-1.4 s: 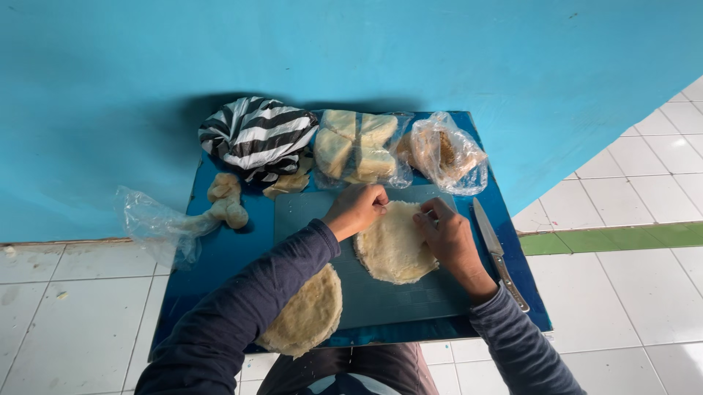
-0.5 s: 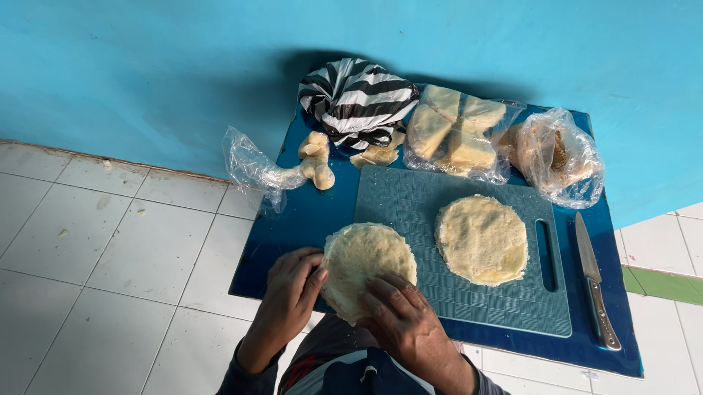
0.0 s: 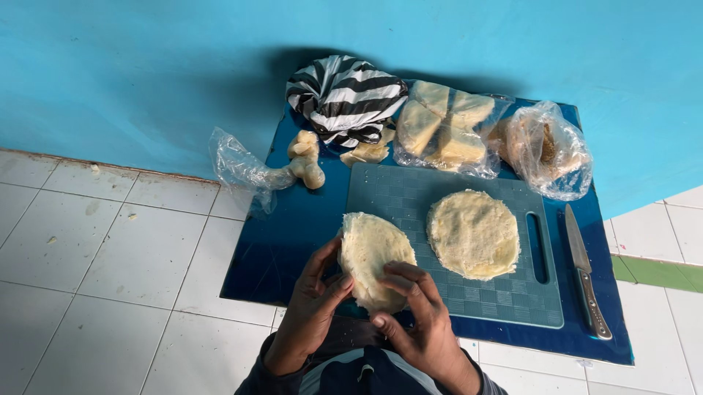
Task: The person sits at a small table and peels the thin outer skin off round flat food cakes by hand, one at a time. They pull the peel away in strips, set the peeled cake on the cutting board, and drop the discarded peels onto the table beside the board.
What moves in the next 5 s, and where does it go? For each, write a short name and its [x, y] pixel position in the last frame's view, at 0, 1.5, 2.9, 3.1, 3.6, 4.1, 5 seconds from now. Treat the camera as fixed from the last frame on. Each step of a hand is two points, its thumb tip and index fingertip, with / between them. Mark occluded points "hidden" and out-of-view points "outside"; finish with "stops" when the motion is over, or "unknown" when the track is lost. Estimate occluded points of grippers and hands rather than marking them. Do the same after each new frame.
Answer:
stack of round pastry wrappers: [376, 261] [371, 254] [366, 263] [350, 268] [335, 279] [345, 279] [355, 280]
thin round pastry wrapper: hidden [379, 265] [390, 251] [393, 262] [424, 276] [577, 182] [450, 222]
left hand: [348, 275]/[342, 238] [365, 292]/[356, 249] [349, 270]/[350, 257] [319, 263]/[328, 251] [294, 256]/[313, 243] [318, 261]/[322, 249] [308, 257]/[332, 252]
right hand: [374, 316]/[383, 280] [390, 281]/[390, 276] [383, 266]/[392, 256] [411, 249]/[409, 252] [480, 256]/[471, 249] [550, 197]/[546, 194] [408, 265]/[420, 239]

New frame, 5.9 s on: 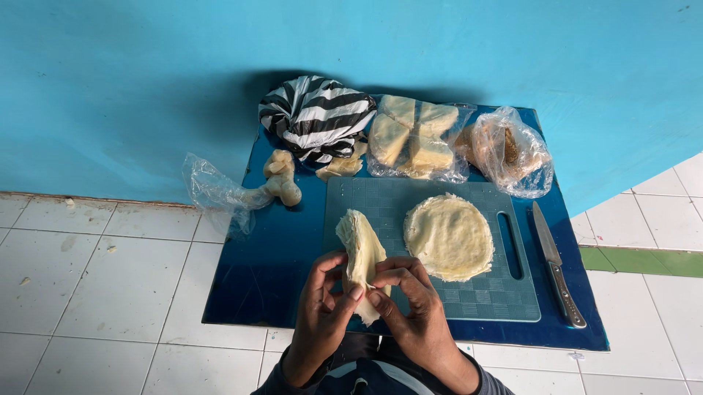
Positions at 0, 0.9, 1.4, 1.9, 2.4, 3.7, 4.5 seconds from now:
stack of round pastry wrappers: [361, 261] [360, 259] [365, 256] [368, 262] [354, 270] [345, 281] [352, 283]
thin round pastry wrapper: hidden hidden hidden [383, 273] [374, 272] [476, 288] [449, 231]
left hand: [356, 289]/[348, 255] [366, 295]/[343, 255] [370, 299]/[350, 264] [369, 297]/[356, 268] [349, 281]/[326, 248] [307, 269]/[301, 251] [320, 276]/[312, 258]
right hand: [371, 297]/[375, 287] [376, 296]/[380, 288] [372, 300]/[382, 284] [394, 283]/[394, 272] [372, 287]/[376, 279] [520, 266]/[510, 254] [430, 253]/[421, 236]

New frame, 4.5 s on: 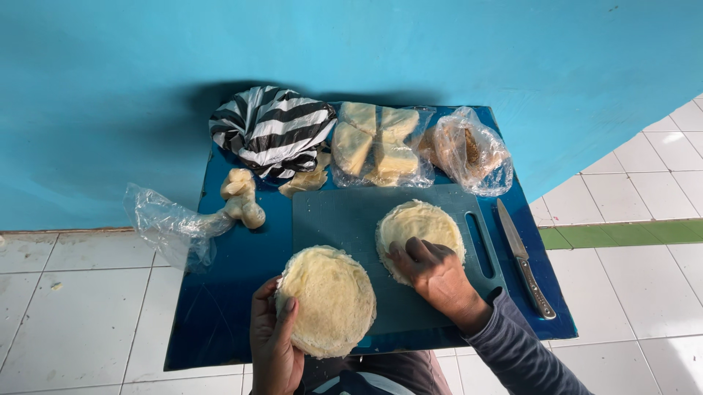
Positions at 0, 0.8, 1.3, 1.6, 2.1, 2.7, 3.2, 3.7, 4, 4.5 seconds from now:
stack of round pastry wrappers: [326, 302] [340, 290] [340, 291] [341, 288] [340, 295] [328, 306] [331, 308] [310, 305] [317, 304] [319, 307]
thin round pastry wrapper: hidden hidden hidden hidden [355, 297] [346, 298] [363, 306] [401, 298] [504, 270] [419, 241]
left hand: [292, 299]/[282, 279] [332, 336]/[304, 277] [333, 331]/[311, 287] [337, 329]/[317, 293] [340, 327]/[324, 295] [315, 317]/[296, 281] [312, 309]/[304, 286] [265, 301]/[261, 278] [276, 299]/[270, 279] [280, 304]/[273, 283]
right hand: [403, 263]/[392, 246] [350, 340]/[353, 323] [375, 307]/[374, 301] [341, 351]/[351, 321] [364, 318]/[370, 296] [358, 305]/[356, 299] [360, 289]/[356, 284] [446, 275]/[435, 269] [533, 252]/[517, 247] [403, 263]/[394, 242]

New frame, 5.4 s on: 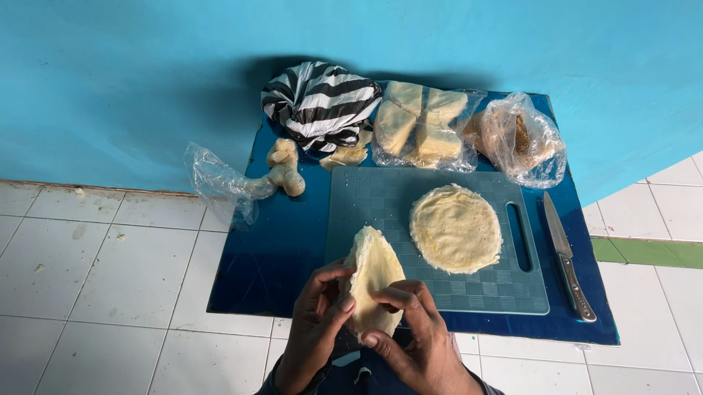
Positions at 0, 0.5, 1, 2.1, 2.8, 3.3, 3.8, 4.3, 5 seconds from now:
stack of round pastry wrappers: [372, 282] [378, 283] [368, 286] [366, 297] [352, 300] [345, 305] [350, 300] [336, 296] [346, 296]
thin round pastry wrapper: hidden hidden [386, 285] [401, 298] [420, 308] [437, 318] [472, 318] [559, 304] [455, 227]
left hand: [348, 299]/[350, 271] [366, 311]/[364, 277] [365, 307]/[349, 270] [351, 301]/[335, 273] [321, 294]/[305, 254] [309, 293]/[296, 251] [309, 285]/[301, 254] [307, 278]/[302, 251] [315, 281]/[312, 257]
right hand: [365, 340]/[378, 297] [380, 339]/[386, 321] [405, 293]/[401, 290] [408, 282]/[405, 282] [456, 275]/[445, 274] [488, 287]/[480, 283] [537, 296]/[528, 292] [595, 272]/[585, 275] [435, 253]/[429, 238]

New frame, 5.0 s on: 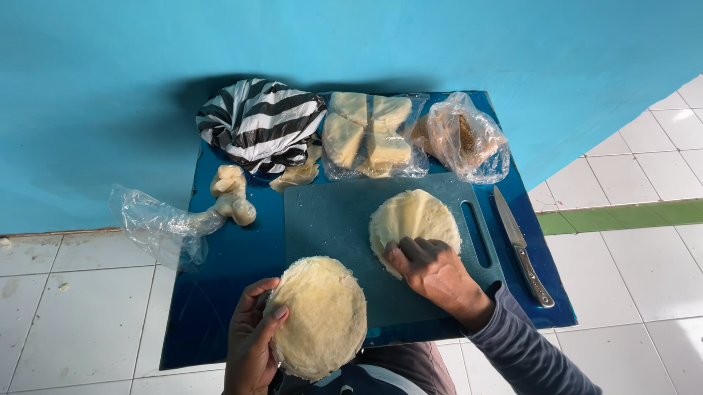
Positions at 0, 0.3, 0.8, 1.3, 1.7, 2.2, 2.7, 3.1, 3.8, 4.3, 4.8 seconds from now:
stack of round pastry wrappers: [316, 317] [317, 315] [341, 309] [348, 305] [350, 313] [338, 310] [340, 309] [341, 308] [340, 308] [329, 306] [323, 302]
thin round pastry wrapper: hidden hidden hidden hidden hidden [347, 319] [349, 310] [349, 311] [353, 302] [376, 287] [469, 273]
left hand: [282, 307]/[275, 282] [282, 306]/[276, 279] [313, 328]/[304, 277] [342, 342]/[325, 295] [346, 346]/[333, 308] [331, 330]/[305, 298] [325, 327]/[300, 297] [327, 325]/[300, 295] [331, 326]/[305, 298] [308, 313]/[286, 292] [292, 299]/[282, 277]
right hand: [400, 259]/[391, 246] [382, 275]/[387, 254] [348, 366]/[354, 323] [345, 373]/[359, 333] [374, 339]/[376, 338] [357, 332]/[353, 322] [348, 376]/[355, 347] [358, 350]/[352, 341] [368, 333]/[365, 318] [399, 279]/[389, 277] [494, 265]/[486, 257]

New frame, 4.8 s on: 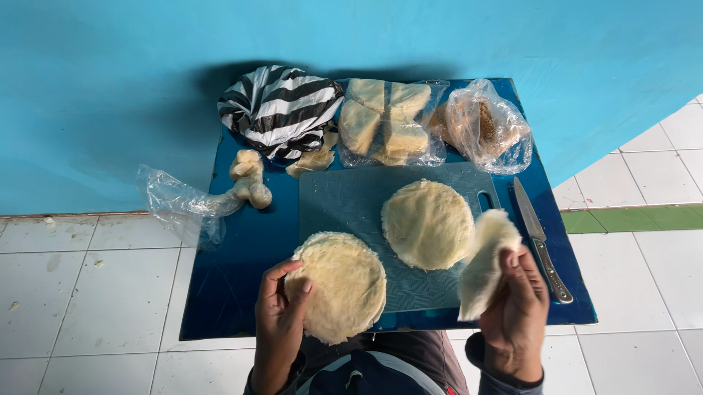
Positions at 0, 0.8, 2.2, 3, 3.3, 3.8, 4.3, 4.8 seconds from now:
thin round pastry wrapper: [485, 263] [393, 270] [365, 293] [363, 339] [365, 330] [372, 337] [382, 335] [393, 328]
left hand: [306, 282]/[297, 260] [342, 288]/[341, 266] [341, 313]/[330, 294] [363, 324]/[358, 295] [357, 313]/[348, 284] [350, 306]/[349, 305] [344, 308]/[347, 303] [367, 327]/[364, 320]
right hand: [512, 257]/[504, 248] [418, 243]/[409, 233] [384, 313]/[380, 309] [392, 330]/[376, 316] [387, 309]/[377, 306] [399, 298]/[394, 299] [428, 292]/[424, 292] [421, 304]/[422, 305]

